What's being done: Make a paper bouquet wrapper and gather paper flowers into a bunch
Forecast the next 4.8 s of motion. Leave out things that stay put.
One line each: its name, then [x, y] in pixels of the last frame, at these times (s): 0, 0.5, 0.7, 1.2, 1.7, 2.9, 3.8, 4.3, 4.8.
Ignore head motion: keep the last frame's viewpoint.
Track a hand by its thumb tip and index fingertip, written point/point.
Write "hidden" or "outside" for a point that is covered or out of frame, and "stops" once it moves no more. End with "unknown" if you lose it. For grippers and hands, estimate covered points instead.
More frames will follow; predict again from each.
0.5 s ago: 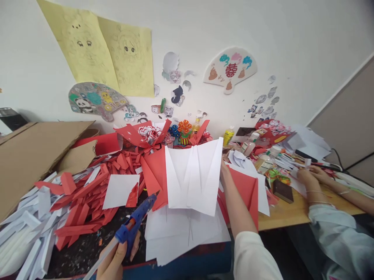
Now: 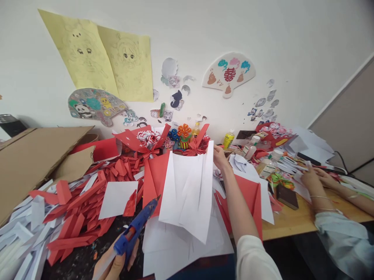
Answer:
blue hot glue gun: [137, 221] [147, 205] [150, 200] [152, 185] [151, 187] [155, 207] hidden hidden hidden

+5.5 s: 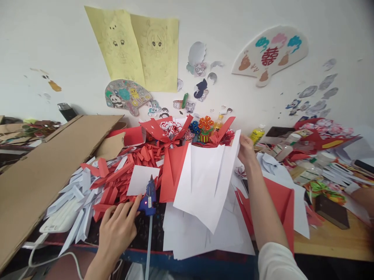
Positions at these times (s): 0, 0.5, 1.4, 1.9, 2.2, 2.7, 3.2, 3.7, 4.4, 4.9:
blue hot glue gun: [149, 199] [147, 204] [157, 203] stops
white and red pleated paper wrapper: [197, 179] [198, 179] [201, 181] [204, 187] [205, 190] [204, 187] [198, 186] [196, 185] [202, 185] [201, 183]
red pleated paper sheet: [275, 207] [275, 207] [275, 207] [275, 207] [275, 207] [275, 207] [282, 214] [321, 199] [279, 201] [277, 198]
left hand: [132, 211]/[142, 196] [129, 210]/[142, 198] [180, 183]/[183, 181] [243, 150]/[248, 142] [248, 155]/[249, 154] [243, 152]/[238, 152] [233, 150]/[228, 149] [228, 148]/[224, 146] [242, 148]/[235, 149] [240, 149]/[236, 149]
right hand: [240, 136]/[236, 139] [241, 138]/[237, 141] [237, 141]/[237, 145] [242, 145]/[240, 148] [244, 145]/[241, 144] [305, 237]/[311, 244] [295, 244]/[293, 244] [310, 251]/[317, 248] [274, 237]/[275, 235] [275, 235]/[276, 231]

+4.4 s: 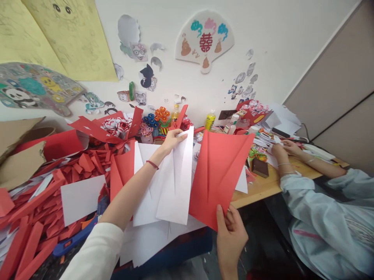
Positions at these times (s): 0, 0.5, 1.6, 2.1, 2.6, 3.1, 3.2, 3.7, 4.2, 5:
red pleated paper sheet: [218, 176] [217, 173] [214, 172] [214, 172] [213, 174] [214, 176] [213, 177] [210, 176] [211, 176] [208, 182]
left hand: [190, 135]/[185, 138] [190, 136]/[188, 137] [189, 136]/[188, 137] [190, 137]/[188, 138] [190, 140]/[188, 140] [189, 143]/[189, 134] [187, 145]/[189, 136] [180, 182]/[187, 179] [181, 210]/[188, 195] [180, 214]/[186, 199]
right hand: [217, 208]/[221, 204] [219, 205]/[222, 200] [215, 204]/[219, 201] [214, 204]/[219, 198] [214, 204]/[218, 200] [213, 204]/[217, 200] [213, 203]/[217, 199] [212, 202]/[216, 197] [213, 202]/[216, 196] [210, 190]/[211, 187]

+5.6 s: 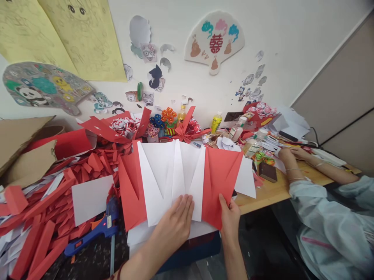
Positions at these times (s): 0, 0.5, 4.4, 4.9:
white and red pleated paper wrapper: [167, 182] [167, 181] [161, 176] hidden
red pleated paper sheet: [220, 185] [218, 187] [212, 168] hidden
left hand: [190, 219]/[196, 203] [197, 207]/[199, 191] [202, 156]/[197, 148] [149, 174]/[155, 170]

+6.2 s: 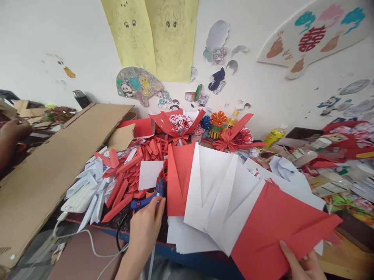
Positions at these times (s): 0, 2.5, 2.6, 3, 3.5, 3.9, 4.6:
blue hot glue gun: [154, 197] [154, 197] [154, 197] [154, 197] [154, 197] [146, 202] [153, 205]
red pleated paper sheet: [278, 230] [269, 235] [270, 236] [273, 231] [274, 229] [271, 229] [265, 222]
small white paper square with red scrap: [151, 174] [151, 174] [151, 174] [151, 174] [151, 174] [147, 171] [159, 175]
left hand: [162, 201]/[161, 203] outside unknown
right hand: [281, 241]/[294, 230] [262, 251]/[272, 237] [263, 251]/[272, 236] [269, 243]/[279, 235] [272, 246]/[285, 239] [264, 232]/[309, 239] [170, 161]/[171, 166]

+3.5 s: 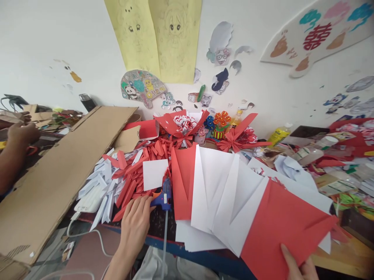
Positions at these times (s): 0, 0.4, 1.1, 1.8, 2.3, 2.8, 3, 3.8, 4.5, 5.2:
blue hot glue gun: [164, 197] [156, 201] [164, 206] [157, 206] [164, 201] [166, 195] [166, 194] [165, 195] [161, 198] [157, 208]
red pleated paper sheet: [281, 228] [278, 228] [274, 222] stops
small white paper square with red scrap: [155, 173] [154, 172] [166, 175] [169, 170] [169, 171] [168, 172] [169, 171] [171, 164] [167, 165] [163, 167]
left hand: [152, 206]/[153, 198] [144, 207]/[146, 201] [148, 207]/[151, 203] [140, 212]/[144, 207] [147, 204]/[152, 200] [151, 195]/[156, 193] [152, 194]/[157, 193] [150, 195]/[155, 192] [143, 199]/[149, 196] [137, 211]/[143, 207]
right hand: [280, 244]/[293, 237] [271, 231]/[317, 237] [177, 162]/[178, 166] [179, 161]/[179, 165] [183, 161]/[178, 159] [182, 169]/[181, 170] [181, 169]/[182, 170] [179, 164]/[176, 165] unknown

